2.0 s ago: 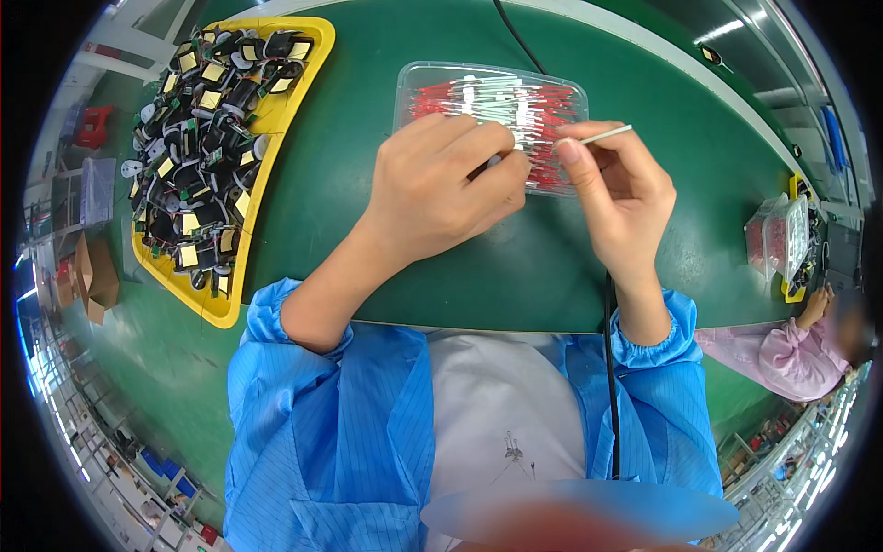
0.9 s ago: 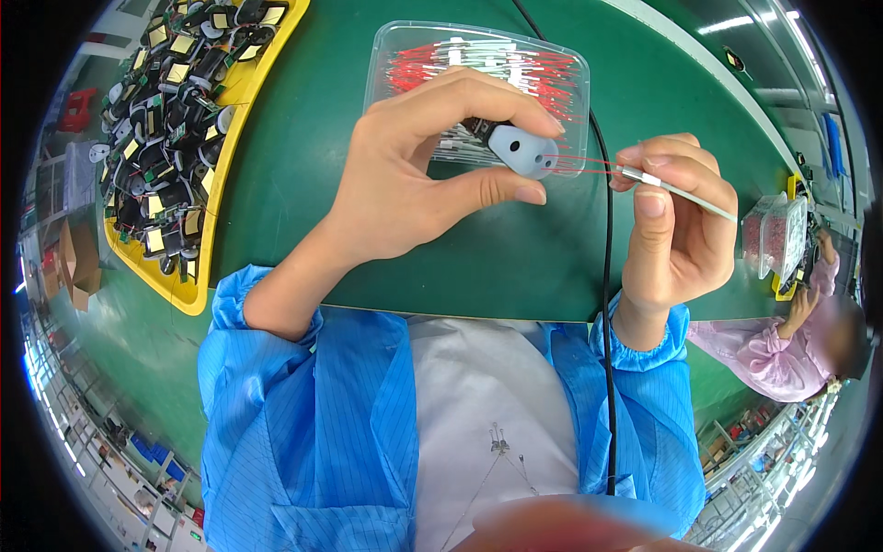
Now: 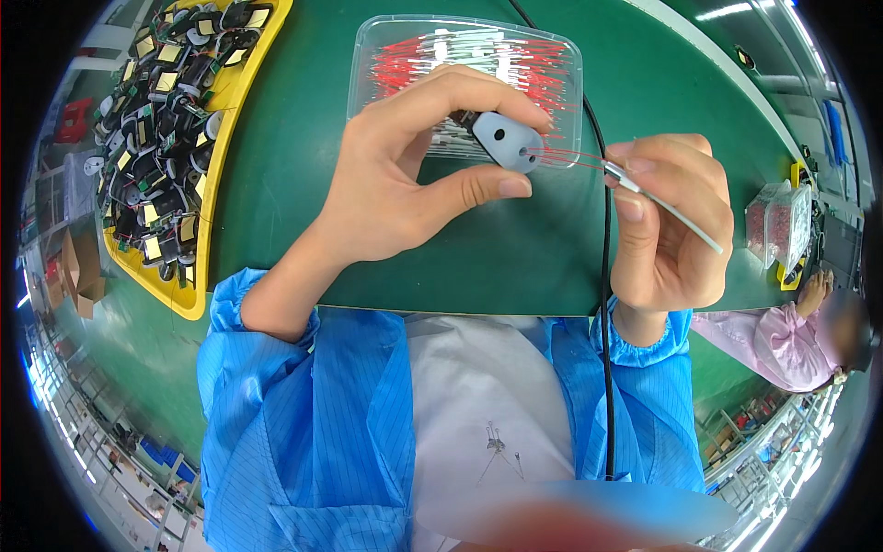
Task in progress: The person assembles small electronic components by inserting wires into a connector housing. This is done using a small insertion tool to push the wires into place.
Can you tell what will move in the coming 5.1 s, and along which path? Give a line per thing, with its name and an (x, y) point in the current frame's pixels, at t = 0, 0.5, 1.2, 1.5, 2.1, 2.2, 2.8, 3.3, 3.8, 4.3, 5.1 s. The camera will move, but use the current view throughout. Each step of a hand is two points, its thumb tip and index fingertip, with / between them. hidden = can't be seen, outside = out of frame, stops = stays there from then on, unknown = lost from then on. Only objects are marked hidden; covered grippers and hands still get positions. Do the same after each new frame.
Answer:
black electronic module with grey cap: (499, 138) (495, 139) (493, 134) (494, 138) (496, 133) (496, 134) (498, 136) (504, 152) (504, 166) (505, 165) (506, 118)
white stem with two red wires: (632, 186) (598, 220) (586, 217) (594, 210) (596, 203) (598, 199) (595, 207) (569, 169) (575, 175) (569, 177) (583, 105)
left hand: (515, 193)/(527, 116) (515, 193)/(523, 115) (514, 189)/(519, 108) (509, 186)/(525, 112) (512, 185)/(526, 110) (512, 187)/(528, 108) (512, 186)/(538, 106) (520, 200)/(546, 122) (530, 210)/(527, 149) (526, 202)/(520, 142) (558, 207)/(505, 60)
right hand: (602, 181)/(644, 165) (587, 203)/(614, 194) (563, 206)/(593, 201) (573, 195)/(599, 187) (576, 191)/(602, 181) (580, 187)/(606, 176) (576, 191)/(604, 181) (555, 182)/(580, 160) (551, 180)/(560, 160) (537, 169)/(556, 152) (560, 117)/(562, 98)

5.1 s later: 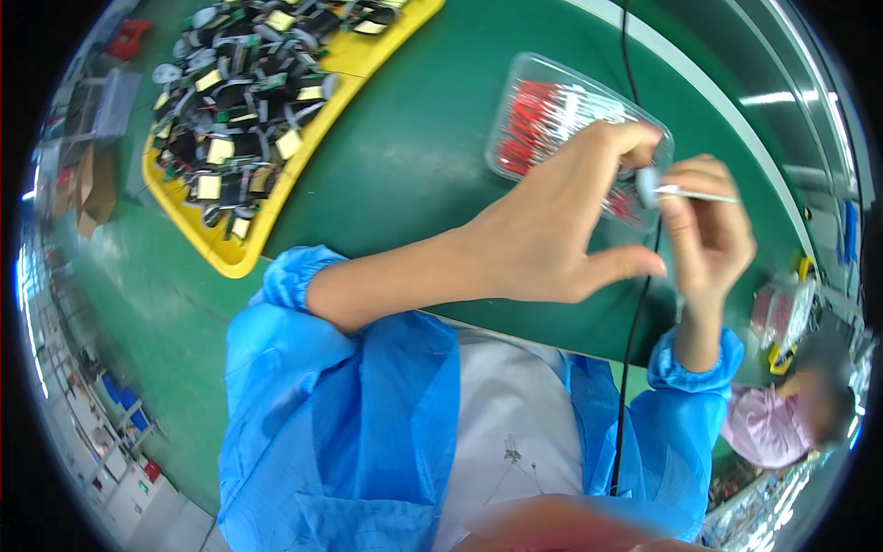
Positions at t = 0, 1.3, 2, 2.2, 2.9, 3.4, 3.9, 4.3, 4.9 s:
black electronic module with grey cap: (637, 188) hidden (704, 67) (704, 67) (704, 67) hidden hidden hidden hidden
black electronic module with grey cap: hidden hidden (525, 56) (527, 55) (580, 74) (609, 168) (584, 259) (564, 244) (607, 231)
white stem with two red wires: hidden hidden hidden hidden (681, 177) (709, 235) (661, 270) (668, 250) (706, 298)
left hand: (653, 265)/(653, 145) (505, 4)/outside (527, 38)/(534, 8) (522, 39)/(532, 13) (596, 86)/(618, 36) (617, 203)/(638, 142) (607, 295)/(618, 284) (585, 254)/(598, 249) (599, 276)/(638, 220)
right hand: (661, 195)/(670, 183) (585, 129)/(592, 120) (578, 121)/(581, 113) (575, 117)/(574, 111) (680, 194)/(675, 165) (726, 243)/(719, 209) (688, 269)/(663, 248) (692, 250)/(674, 228) (718, 326)/(725, 288)

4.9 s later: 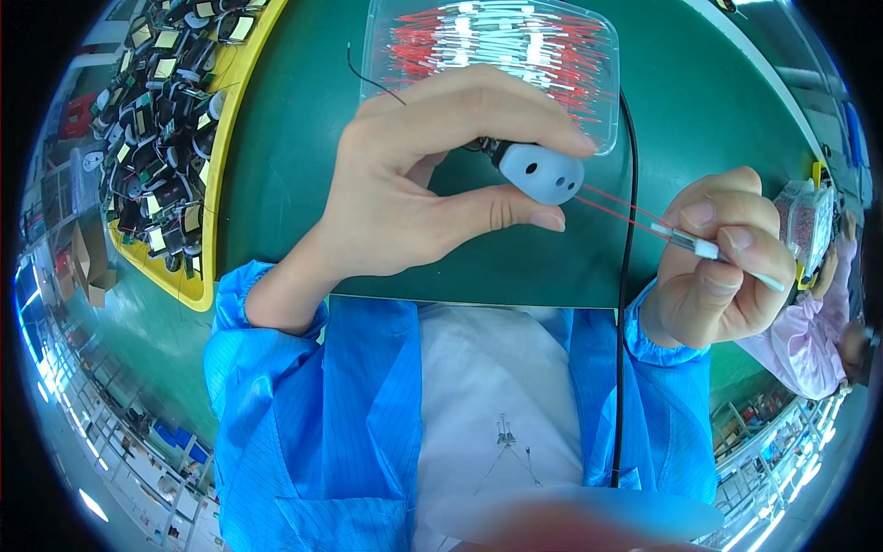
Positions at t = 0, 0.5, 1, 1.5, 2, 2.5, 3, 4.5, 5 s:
black electronic module with grey cap: (533, 168) (539, 172) (536, 164) (541, 165) (536, 155) (536, 165) (538, 163) (566, 114) outside
white stem with two red wires: (697, 246) (686, 248) (648, 250) (606, 189) (609, 180) (609, 190) (616, 174) (636, 110) hidden
left hand: (539, 230)/(571, 143) (546, 234)/(579, 149) (545, 229)/(582, 139) (552, 234)/(577, 129) (556, 217)/(559, 116) (560, 227)/(549, 137) (565, 224)/(556, 130) (549, 152)/(552, 21) (238, 20)/(216, 21)
right hand: (719, 288)/(724, 227) (698, 292)/(708, 234) (645, 281)/(675, 247) (597, 202)/(627, 170) (576, 180)/(601, 156) (556, 183)/(587, 165) (570, 190)/(593, 156) (579, 134)/(596, 66) outside

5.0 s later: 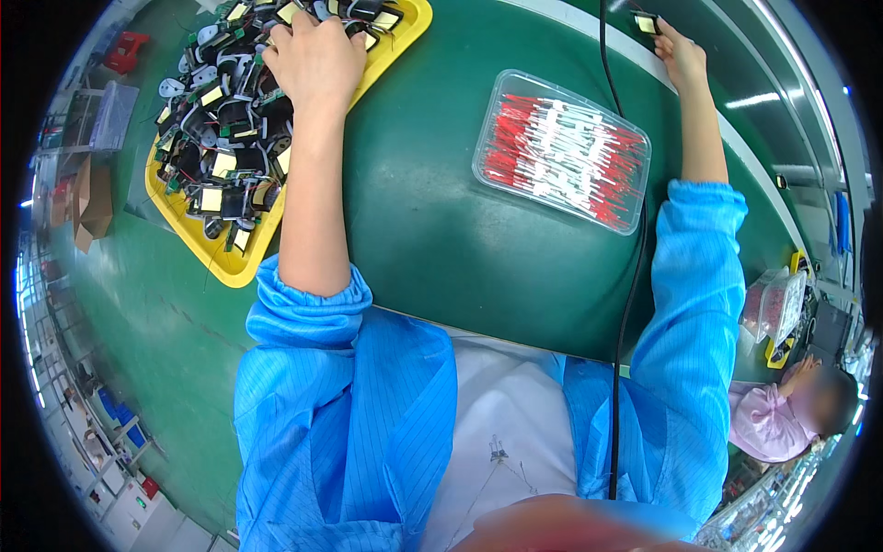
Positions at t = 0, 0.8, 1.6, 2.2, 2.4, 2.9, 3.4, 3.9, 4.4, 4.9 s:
black electronic module with grey cap: hidden (500, 67) (562, 141) (530, 259) (536, 267) (533, 251) (585, 240) (584, 238) (583, 236) (580, 231)
white stem with two red wires: hidden hidden (682, 212) (609, 294) (611, 291) (628, 260) (691, 273) (686, 273) (677, 280) (671, 288)
left hand: (355, 33)/(333, 24) (505, 73)/(502, 40) (565, 163)/(577, 124) (557, 301)/(564, 292) (561, 303)/(569, 292) (562, 276)/(565, 268) (581, 277)/(611, 221) (577, 276)/(610, 218) (578, 274)/(609, 217) (577, 269)/(606, 210)
right hand: (661, 23)/(661, 29) (573, 166)/(574, 154) (680, 233)/(688, 203) (602, 309)/(612, 289) (602, 303)/(607, 271) (633, 267)/(623, 248) (695, 289)/(681, 249) (678, 290)/(678, 254) (660, 291)/(676, 260) (648, 297)/(668, 268)

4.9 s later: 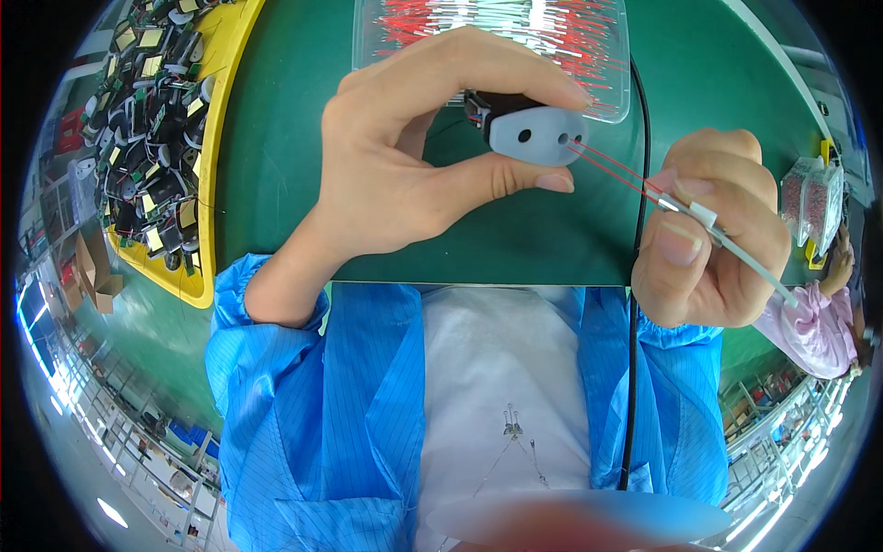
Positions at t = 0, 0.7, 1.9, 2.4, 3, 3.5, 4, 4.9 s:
black electronic module with grey cap: (528, 132) (533, 137) (532, 127) (527, 122) (540, 137) (520, 115) (525, 134) (521, 127)
white stem with two red wires: (698, 215) (678, 223) (662, 220) (667, 214) (624, 167) (620, 143) (603, 157) (604, 140)
left hand: (542, 189)/(560, 91) (539, 194)/(568, 98) (533, 190)/(568, 91) (539, 191)/(567, 80) (548, 201)/(572, 98) (540, 171)/(543, 59) (544, 189)/(550, 99) (550, 177)/(536, 90)
right hand: (658, 234)/(688, 178) (635, 232)/(682, 182) (629, 233)/(672, 180) (631, 222)/(672, 177) (590, 170)/(621, 123) (600, 156)/(616, 114) (585, 162)/(605, 133) (573, 151)/(585, 118)

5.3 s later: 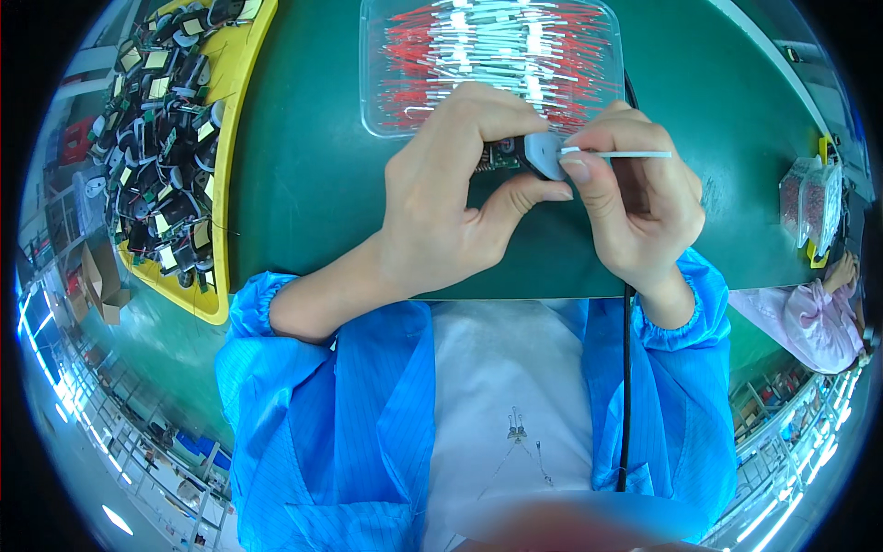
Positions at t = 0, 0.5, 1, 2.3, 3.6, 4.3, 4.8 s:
black electronic module with grey cap: (530, 153) (597, 93) outside hidden hidden hidden hidden
white stem with two red wires: (600, 153) (672, 67) outside hidden hidden hidden hidden
black electronic module with grey cap: hidden hidden hidden (163, 59) (292, 54) (455, 196) (453, 199)
white stem with two red wires: hidden hidden hidden hidden (637, 88) (603, 146) (596, 172)
left hand: (555, 192)/(533, 124) (495, 170)/(394, 14) (186, 127)/(156, 131) (189, 50)/(168, 47) (347, 42)/(328, 3) (534, 197)/(528, 189) (516, 214)/(523, 219)
right hand: (557, 157)/(581, 139) (628, 100)/(628, 53) outside (493, 89)/(497, 72) (678, 80)/(631, 53) (669, 119)/(578, 85) (642, 140)/(590, 121)

